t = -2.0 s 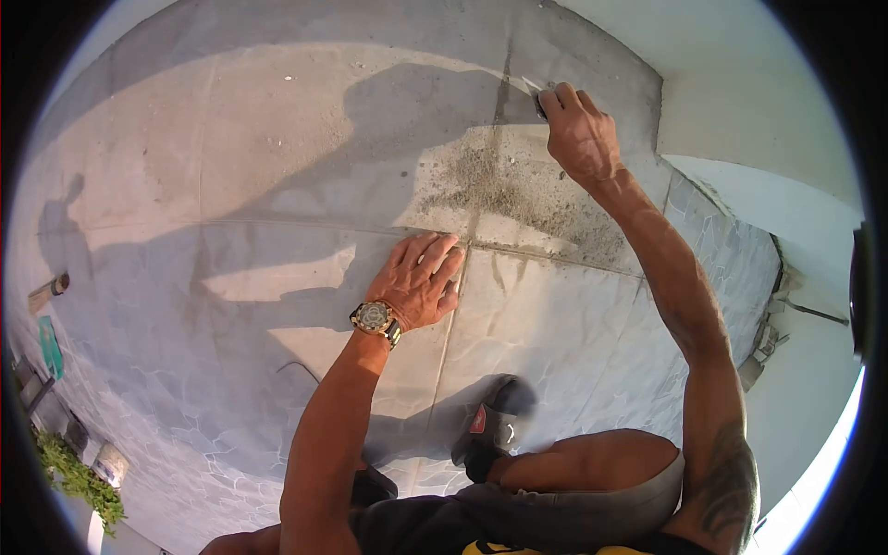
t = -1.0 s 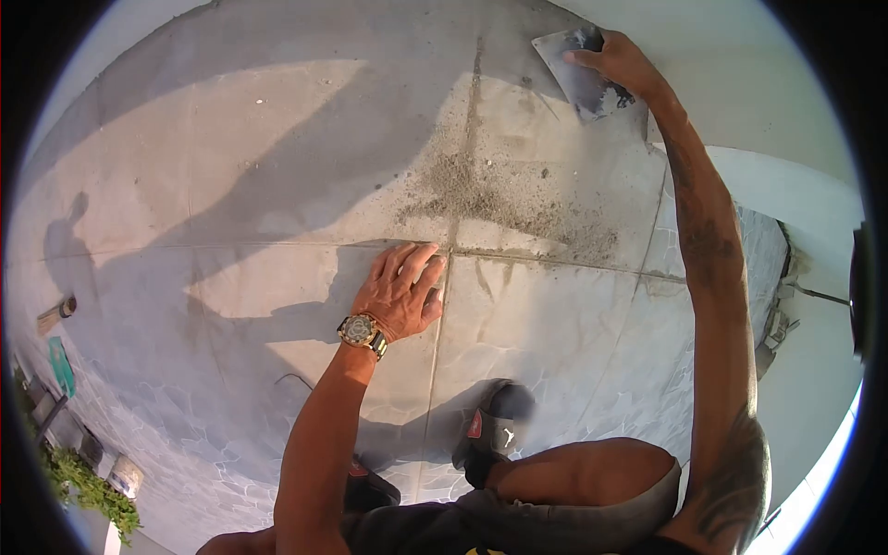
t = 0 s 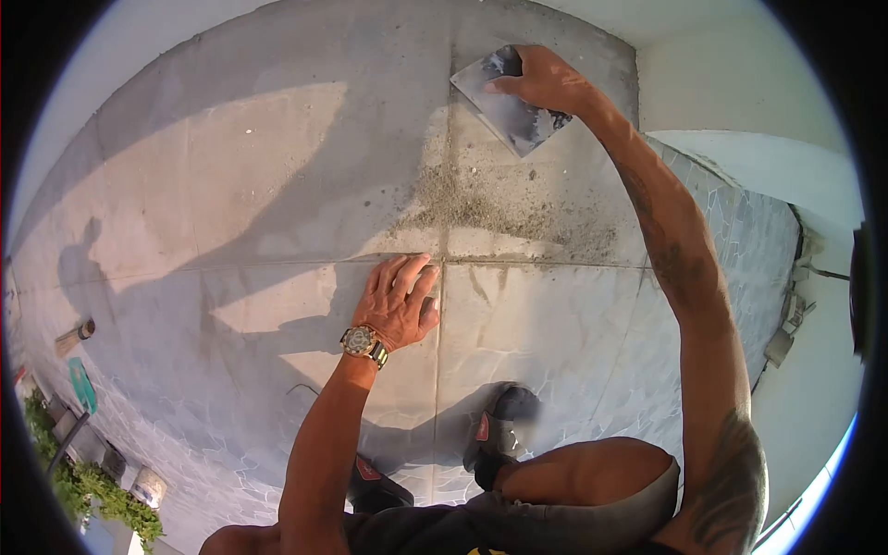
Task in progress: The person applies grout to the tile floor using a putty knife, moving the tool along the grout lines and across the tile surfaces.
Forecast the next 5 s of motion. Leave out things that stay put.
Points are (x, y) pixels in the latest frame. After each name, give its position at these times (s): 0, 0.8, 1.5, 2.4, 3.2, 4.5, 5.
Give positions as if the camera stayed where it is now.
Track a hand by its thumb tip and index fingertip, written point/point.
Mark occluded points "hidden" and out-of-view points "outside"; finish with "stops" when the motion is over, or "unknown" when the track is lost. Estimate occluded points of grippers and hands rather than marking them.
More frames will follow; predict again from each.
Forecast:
flat metal putty knife: (512, 101) (512, 79) (520, 156) (524, 161) (491, 87) (531, 42) (500, 35)
right hand: (496, 79)/(511, 57) (489, 59)/(514, 68) (511, 134)/(528, 132) (497, 127)/(514, 137) (487, 73)/(510, 79) (513, 9)/(532, 29) (486, 9)/(508, 27)

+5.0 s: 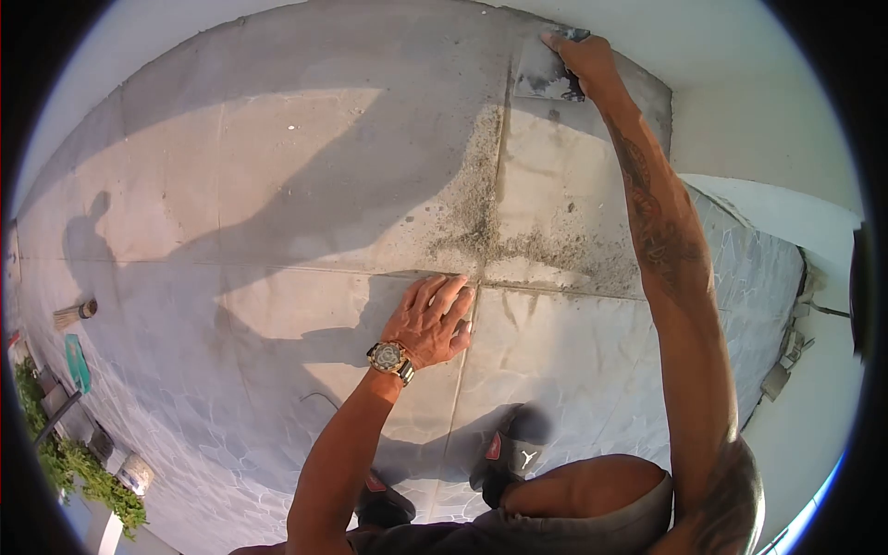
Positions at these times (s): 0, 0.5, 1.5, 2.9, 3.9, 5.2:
flat metal putty knife: (551, 64) (573, 69) (631, 201) (639, 265) (643, 241) (660, 248)
left hand: (463, 325)/(470, 293) (463, 325)/(469, 292) (462, 324)/(469, 294) (466, 398)/(477, 378) stops
right hand: (541, 36)/(558, 57) (545, 32)/(561, 47) (628, 177)/(645, 183) (648, 247)/(661, 257) (643, 221)/(655, 233) (664, 229)/(670, 246)

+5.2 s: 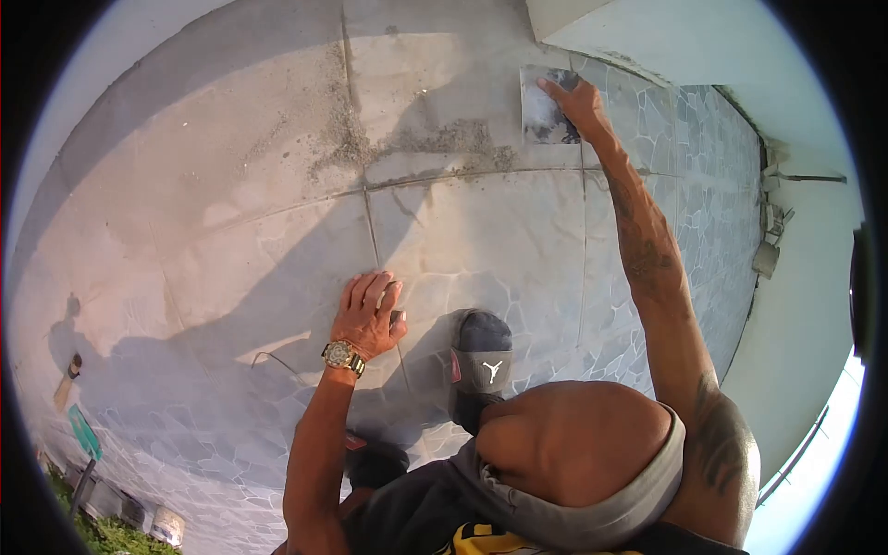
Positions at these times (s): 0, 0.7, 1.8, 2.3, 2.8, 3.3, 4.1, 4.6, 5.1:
flat metal putty knife: (548, 105) (467, 152) (473, 97) (485, 71) (541, 132) (530, 114) (492, 151) (474, 116) (423, 129)
right hand: (540, 84)/(561, 103) (458, 127)/(485, 134) (453, 66)/(473, 83) (458, 39)/(469, 55) (524, 116)/(548, 111) (512, 121)/(515, 107) (492, 156)/(487, 140) (462, 121)/(464, 107) (412, 138)/(413, 121)

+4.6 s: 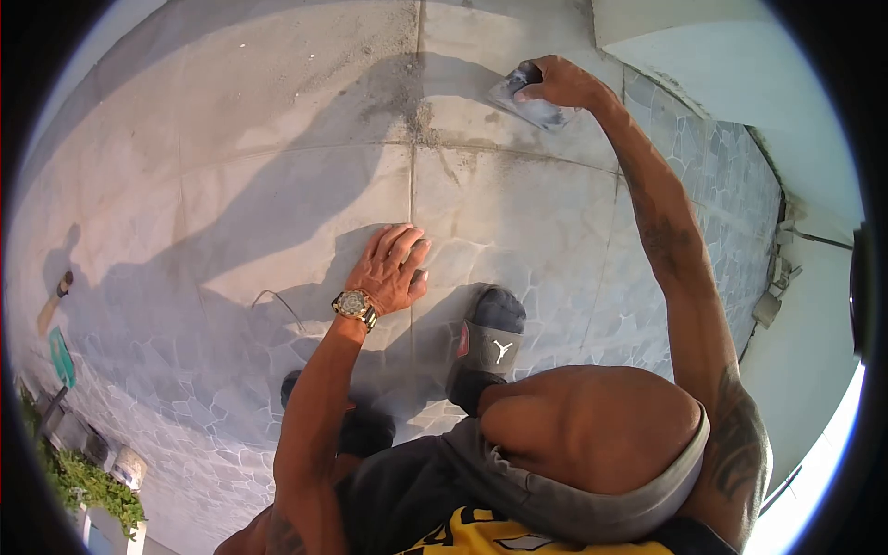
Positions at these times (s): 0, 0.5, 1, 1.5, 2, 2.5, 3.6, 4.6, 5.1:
flat metal putty knife: (531, 99) (484, 97) (531, 106) (555, 142) (611, 201) (465, 128) (419, 85) (426, 9) outside
right hand: (521, 99)/(524, 89) (473, 103)/(475, 89) (521, 102)/(536, 91) (543, 132)/(556, 124) (615, 183)/(613, 182) (468, 103)/(471, 111) (417, 62)/(434, 70) outside/(438, 7) outside

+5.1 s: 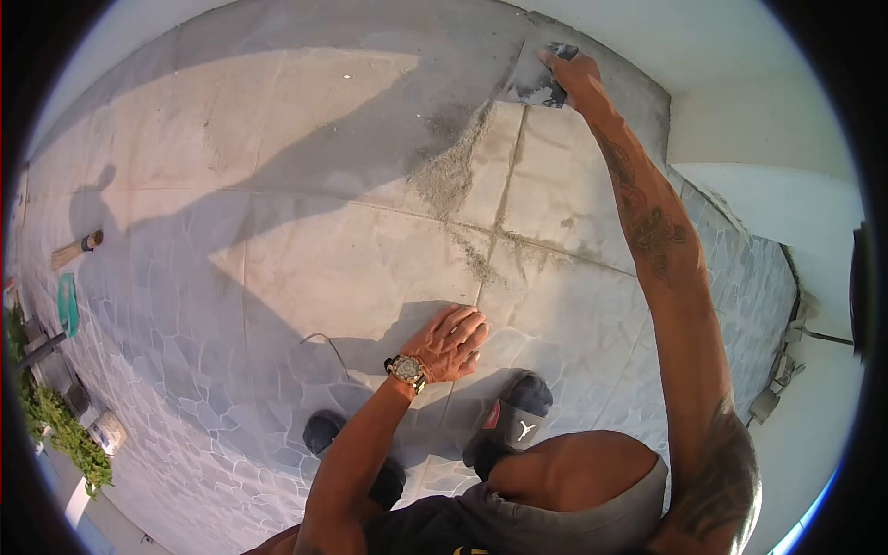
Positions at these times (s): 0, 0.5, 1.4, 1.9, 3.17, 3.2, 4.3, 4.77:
flat metal putty knife: (538, 74) (544, 67) (515, 39) (556, 88) (473, 81) (470, 78) (472, 162) (524, 173)
right hand: (541, 57)/(546, 66) (545, 47)/(554, 61) (510, 25)/(521, 29) (535, 57)/(544, 69) (481, 59)/(501, 74) (473, 58)/(495, 72) (474, 144)/(490, 147) (518, 145)/(530, 148)

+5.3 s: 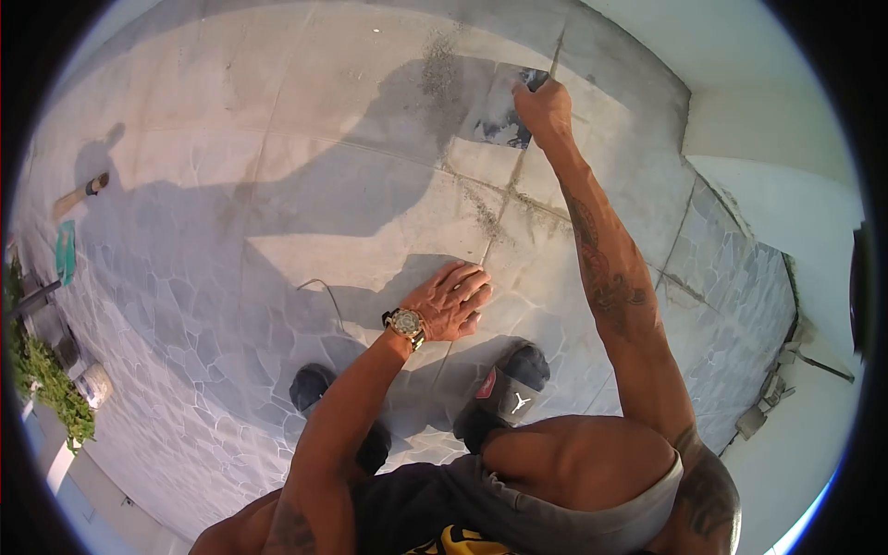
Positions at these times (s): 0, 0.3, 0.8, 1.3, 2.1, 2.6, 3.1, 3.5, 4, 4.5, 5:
flat metal putty knife: (508, 107) (520, 121) (518, 107) (535, 136) (510, 149) (511, 108) (481, 48) (471, 57) (471, 19) (462, 0) outside
right hand: (511, 88)/(529, 99) (518, 95)/(531, 112) (519, 82)/(533, 91) (529, 102)/(537, 113) (513, 119)/(519, 124) (521, 82)/(529, 94) (482, 26)/(501, 32) (467, 31)/(490, 33) outside/(503, 2) outside outside

